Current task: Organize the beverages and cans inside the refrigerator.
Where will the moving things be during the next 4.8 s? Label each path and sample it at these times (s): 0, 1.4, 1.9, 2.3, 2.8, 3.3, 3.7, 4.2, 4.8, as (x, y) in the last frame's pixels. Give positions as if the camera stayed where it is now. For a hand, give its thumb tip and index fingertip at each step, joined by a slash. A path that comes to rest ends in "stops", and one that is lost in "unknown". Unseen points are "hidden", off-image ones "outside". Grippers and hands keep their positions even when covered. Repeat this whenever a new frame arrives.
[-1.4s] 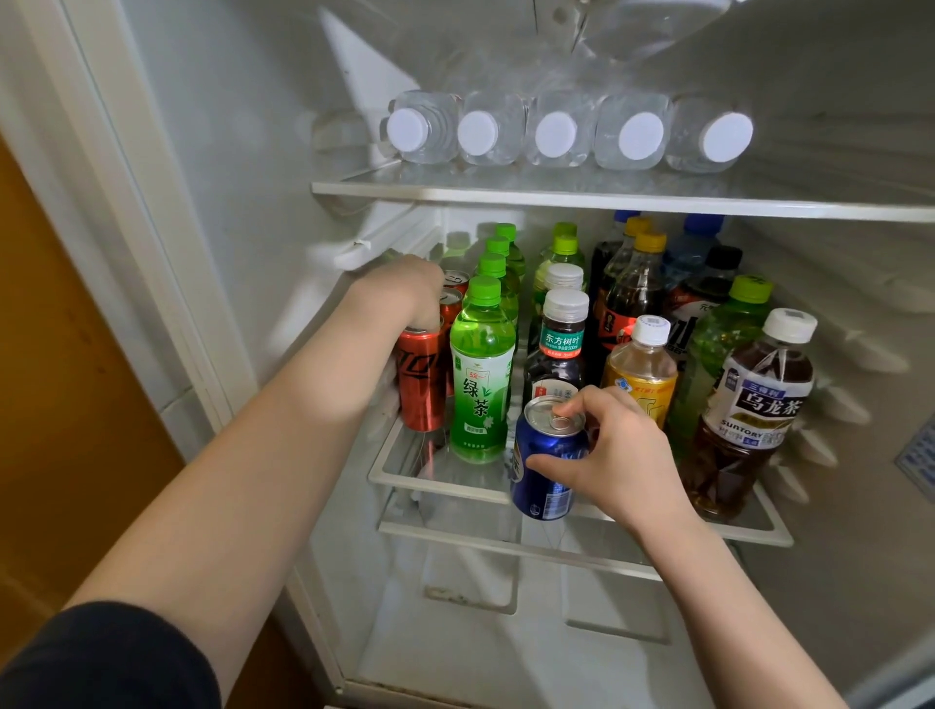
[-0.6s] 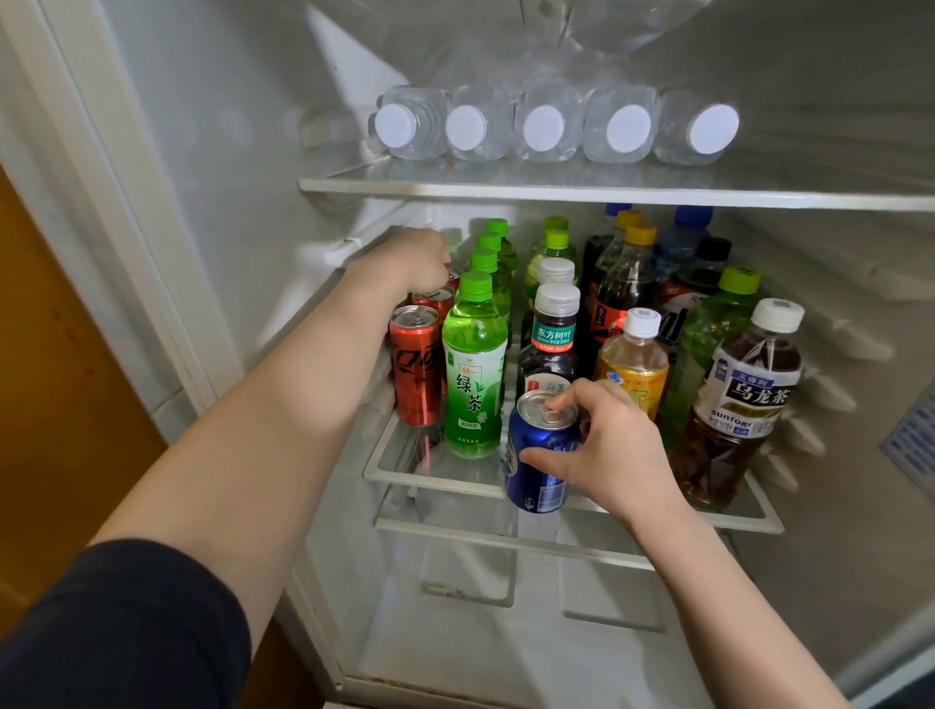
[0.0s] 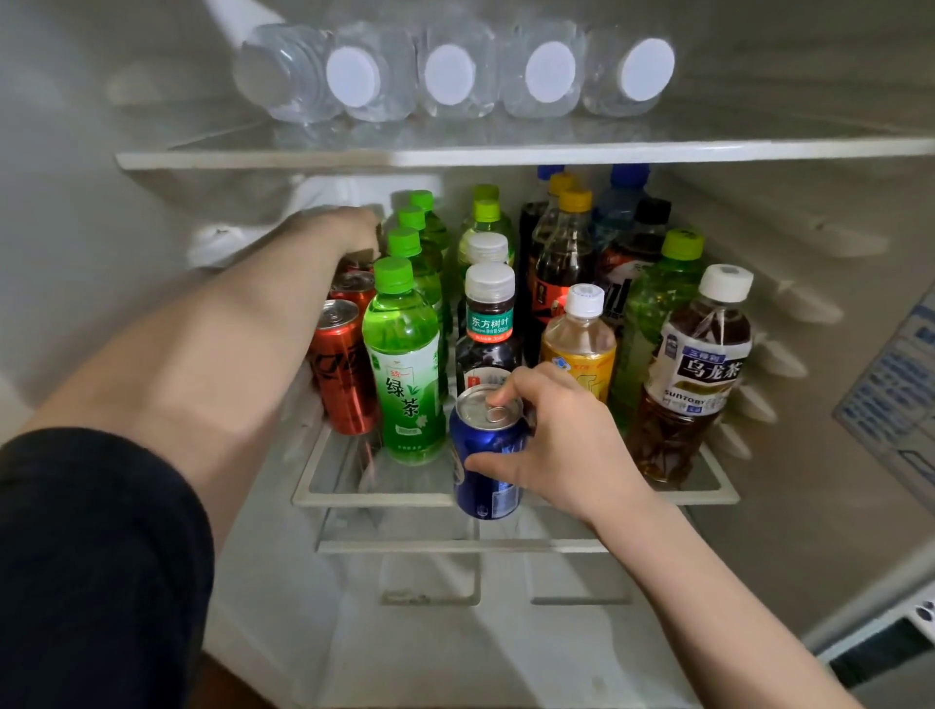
blue Pepsi can: (486, 455) (481, 456) (483, 459) (481, 462) (486, 465) (475, 472) (478, 475) (475, 480) (333, 433)
red Coca-Cola can: (343, 368) (343, 368) (343, 368) (342, 371) (349, 364) (315, 367) stops
left hand: (374, 267)/(377, 248) (367, 282)/(354, 261) (348, 272)/(350, 255) (344, 329)/(337, 287) (351, 302)/(352, 273) (396, 426)/(397, 399) (470, 479)/(459, 422) (495, 496)/(449, 426) (374, 442)/(303, 415)
right hand: (466, 464)/(494, 406) (472, 465)/(499, 412) (470, 467)/(499, 413) (468, 466)/(496, 413) (470, 468)/(497, 415) (471, 457)/(477, 413) (501, 429)/(476, 410) (518, 447)/(491, 411) (497, 494)/(480, 481)

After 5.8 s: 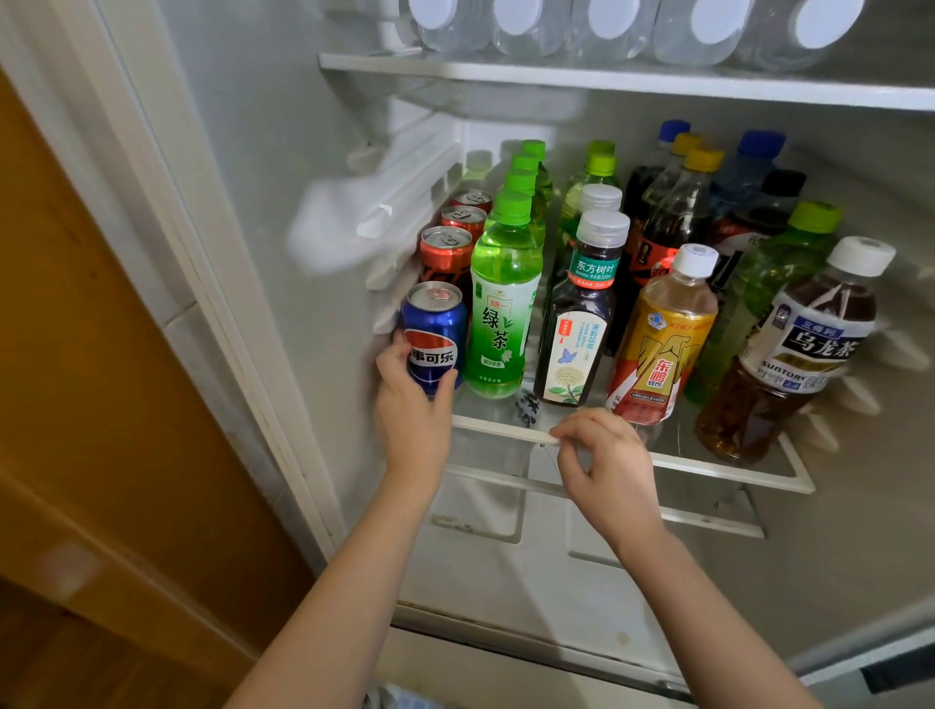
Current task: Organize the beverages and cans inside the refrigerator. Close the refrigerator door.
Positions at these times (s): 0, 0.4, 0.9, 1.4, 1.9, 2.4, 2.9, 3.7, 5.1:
left hand: (450, 371)/(406, 347) (445, 380)/(400, 341) (438, 365)/(402, 351) (445, 367)/(402, 343) (448, 367)/(404, 345) (448, 377)/(418, 347) (510, 434)/(503, 411) outside unknown
right hand: (568, 444)/(555, 438) (567, 444)/(554, 438) (567, 446)/(556, 439) (566, 445)/(557, 440) (570, 446)/(558, 440) (577, 451)/(556, 437) (683, 509)/(656, 492) unknown

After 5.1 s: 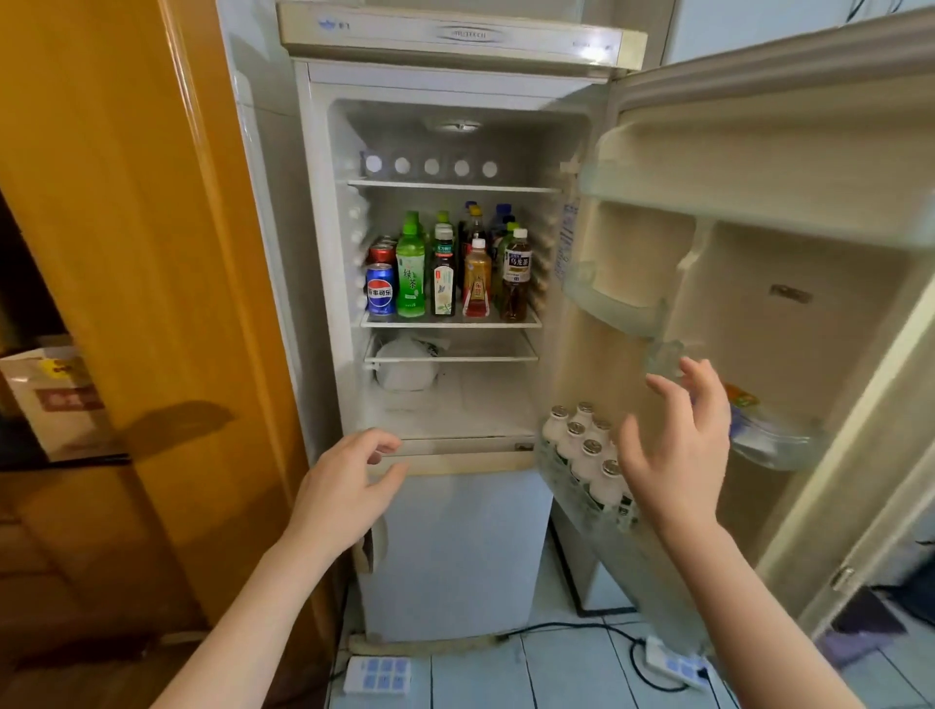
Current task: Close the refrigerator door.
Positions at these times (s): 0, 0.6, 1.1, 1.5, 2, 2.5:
white refrigerator door: (738, 344) (691, 360) (551, 336) (503, 303) (467, 267) (466, 254)
left hand: (405, 459)/(404, 438) (373, 488)/(374, 465) (360, 481)/(373, 465) (392, 460)/(351, 400) (377, 377)/(307, 335) (376, 329)/(307, 288)
right hand: (635, 412)/(652, 381) (588, 481)/(642, 442) (503, 479)/(531, 430) (452, 418)/(446, 382) (474, 354)/(477, 311) (459, 346)/(459, 302)

